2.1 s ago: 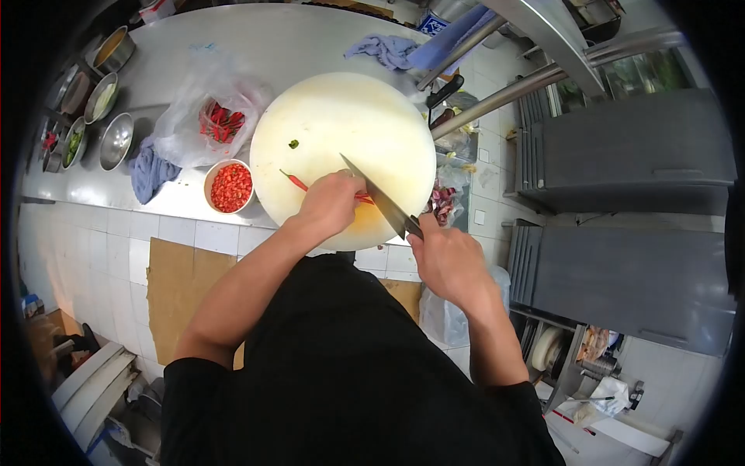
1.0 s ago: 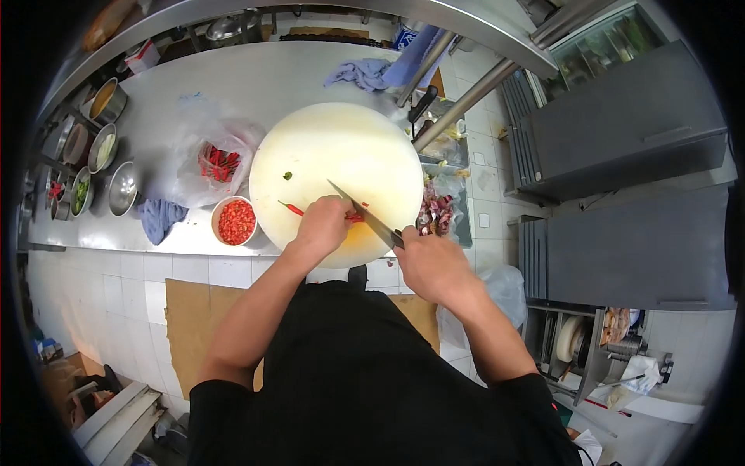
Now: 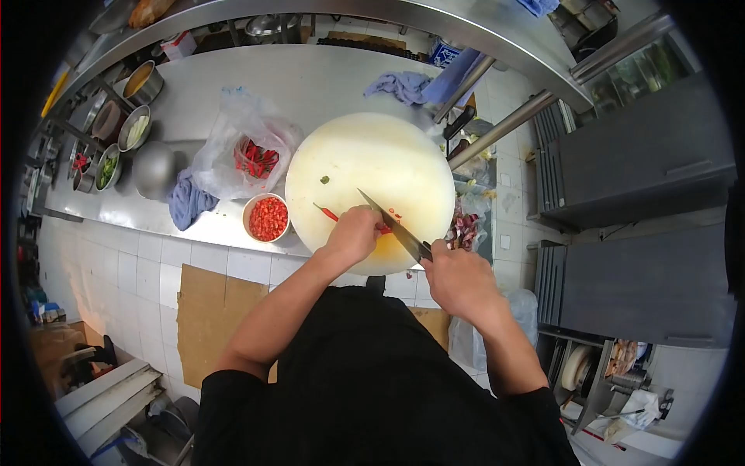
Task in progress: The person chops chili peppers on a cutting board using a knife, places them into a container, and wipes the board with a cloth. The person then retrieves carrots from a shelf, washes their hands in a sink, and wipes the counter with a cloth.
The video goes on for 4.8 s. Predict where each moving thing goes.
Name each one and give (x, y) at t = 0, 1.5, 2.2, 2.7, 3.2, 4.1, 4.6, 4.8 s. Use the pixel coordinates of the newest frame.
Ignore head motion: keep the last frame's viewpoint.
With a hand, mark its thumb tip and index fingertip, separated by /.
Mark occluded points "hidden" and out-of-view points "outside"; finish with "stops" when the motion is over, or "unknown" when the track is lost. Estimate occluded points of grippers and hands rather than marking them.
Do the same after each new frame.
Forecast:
left hand: (374, 227)/(379, 222) (372, 226)/(372, 225) (371, 227)/(373, 225) (372, 225)/(372, 226) (374, 226)/(373, 226) (369, 227)/(372, 225) (370, 227)/(369, 227) (362, 205)/(360, 205)

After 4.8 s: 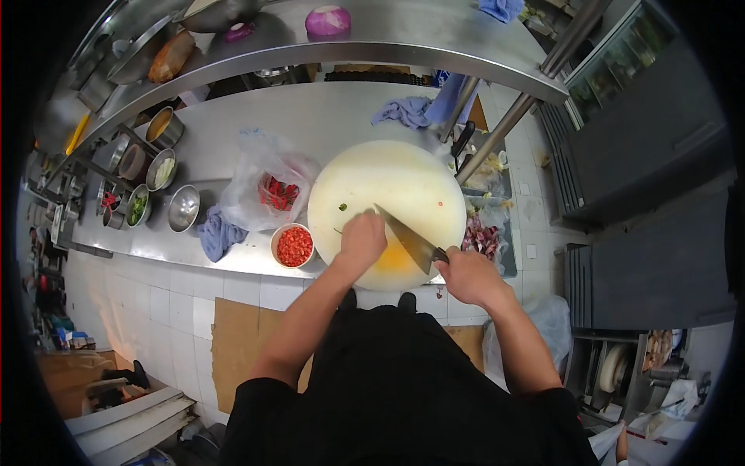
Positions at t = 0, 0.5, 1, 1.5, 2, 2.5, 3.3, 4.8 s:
red chili pepper with green stem: (354, 240) (371, 248) (368, 241) (368, 241) (373, 242) (396, 256) stops
red chili pepper with green stem: hidden hidden (275, 187) (308, 202) (370, 235) (396, 251) stops
left hand: (377, 226)/(375, 226) (366, 251)/(367, 245) (269, 187)/(269, 182) (314, 197)/(309, 194) (368, 246)/(367, 233) (385, 256)/(391, 248) stops
right hand: (441, 261)/(454, 260) (449, 268)/(462, 269) (439, 274)/(454, 275) (443, 274)/(456, 274) (443, 273)/(456, 272) (441, 274)/(453, 269) (440, 275)/(452, 271) (437, 278)/(441, 274)

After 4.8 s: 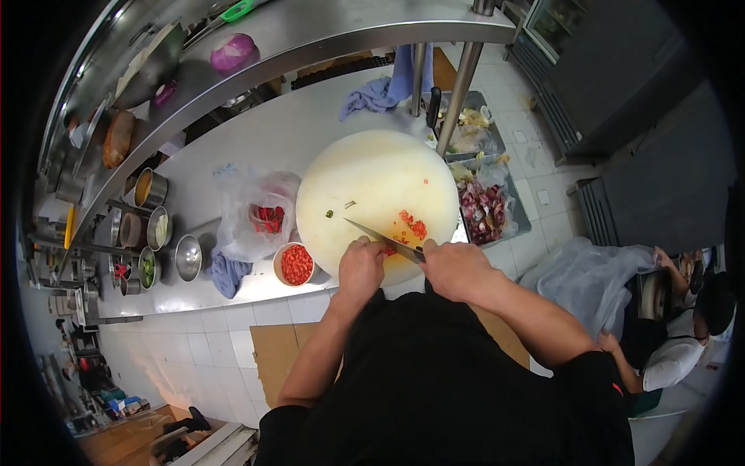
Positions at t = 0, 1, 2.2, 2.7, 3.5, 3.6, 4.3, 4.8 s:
kitchen knife with black handle: (399, 247) (395, 252) (391, 254) (389, 253) (392, 255) (394, 256) (412, 251) (414, 253)
left hand: (382, 251)/(383, 246) (379, 253)/(382, 250) (375, 255)/(379, 252) (376, 255)/(376, 254) (376, 256)/(376, 254) (375, 256)/(375, 255) (292, 211)/(293, 203) (279, 207)/(271, 207)
right hand: (434, 265)/(438, 258) (435, 271)/(437, 263) (430, 270)/(433, 263) (418, 270)/(431, 261) (429, 267)/(437, 260) (422, 269)/(436, 258) (442, 267)/(458, 262) (439, 273)/(458, 269)

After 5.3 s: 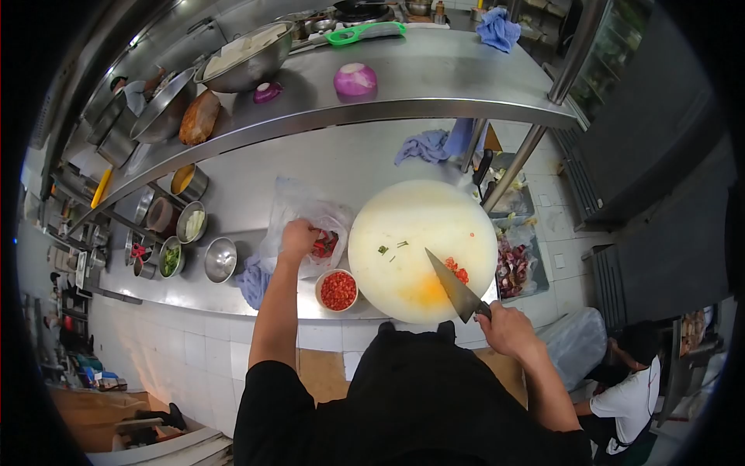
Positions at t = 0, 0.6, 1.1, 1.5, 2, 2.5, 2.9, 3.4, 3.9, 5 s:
small bunch of red chili peppers: (320, 235) (439, 291) (434, 290) (438, 290) (442, 291) (441, 293) (441, 293) (438, 293) stops
left hand: (317, 231)/(307, 228) (443, 293)/(440, 286) (432, 295)/(429, 285) (432, 294)/(434, 289) (433, 295)/(436, 291) (432, 295)/(438, 290) (433, 294)/(438, 290) (433, 294)/(437, 290) (431, 296)/(434, 292) (428, 298)/(429, 296)
right hand: (481, 315)/(495, 314) (488, 299)/(501, 299) (484, 307)/(498, 303) (482, 304)/(492, 298) (489, 306)/(491, 300) (484, 307)/(492, 302) (483, 305)/(491, 301) (487, 307)/(490, 303) (478, 307)/(486, 303) (482, 312)/(487, 307)

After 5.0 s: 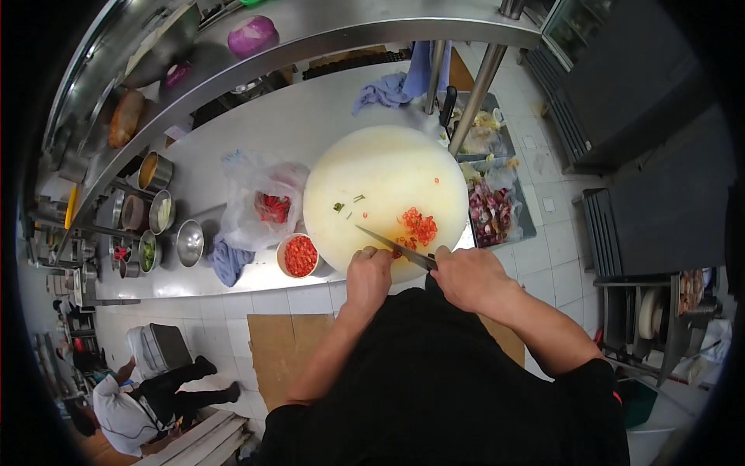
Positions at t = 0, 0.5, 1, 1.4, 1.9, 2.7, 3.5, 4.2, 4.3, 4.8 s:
kitchen knife with black handle: (407, 253) (403, 253) (403, 256) (401, 255) (398, 257) (404, 253) (404, 256) (408, 252) (415, 247) (447, 219)
left hand: (388, 256)/(389, 254) (386, 257)/(391, 254) (387, 256)/(389, 255) (386, 258)/(389, 255) (385, 257)/(386, 255) (387, 259)/(388, 255) (387, 259)/(388, 255) (382, 256)/(382, 255) (363, 241)/(362, 241) (393, 232)/(389, 198)
right hand: (446, 271)/(452, 265) (432, 271)/(448, 265) (433, 275)/(450, 269) (432, 273)/(446, 266) (429, 274)/(444, 268) (436, 269)/(450, 262) (437, 273)/(450, 266) (438, 263)/(453, 259) (443, 256)/(457, 252) (477, 244)/(491, 243)

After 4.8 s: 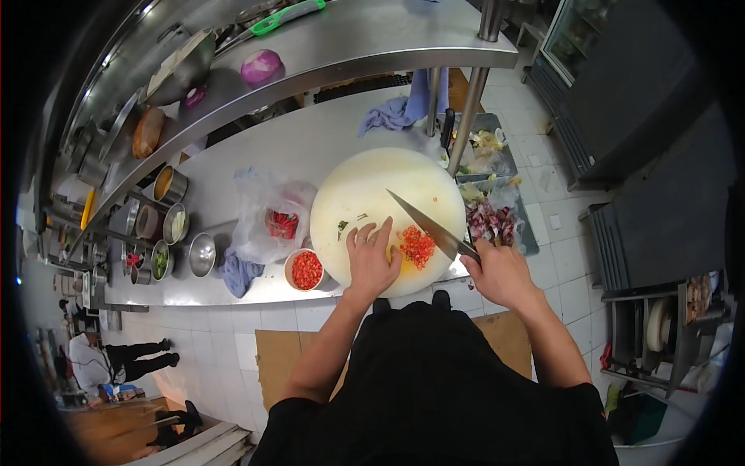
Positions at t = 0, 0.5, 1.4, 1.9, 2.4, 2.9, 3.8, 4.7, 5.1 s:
kitchen knife with black handle: (440, 234) (448, 254) (462, 233) (426, 248) (319, 263) (331, 243) (403, 204) (445, 215) (358, 208)
pile of chopped red chili: (417, 246) (417, 246) (417, 246) (408, 241) (306, 265) hidden hidden hidden hidden
clear plastic bag of red chilies: (274, 218) (274, 218) (274, 218) (274, 218) (274, 218) (274, 218) (278, 213) (260, 204) (252, 200)
green chili stem scraps: (347, 225) (347, 225) (347, 225) (347, 225) (347, 225) (347, 225) (429, 208) (415, 208) (415, 208)
left hand: (391, 247)/(388, 216) (447, 256)/(429, 222) (434, 265)/(387, 224) (425, 230)/(403, 213) (307, 251)/(305, 250) (286, 264)/(281, 258) (254, 208)/(229, 206) (233, 186)/(229, 171) (228, 174)/(225, 148)
right hand: (468, 256)/(483, 256) (493, 271)/(501, 260) (494, 251)/(485, 223) (447, 271)/(442, 249) (348, 282)/(336, 258) (357, 265)/(351, 239) (414, 250)/(403, 222) (465, 250)/(461, 223) (345, 246)/(340, 203)

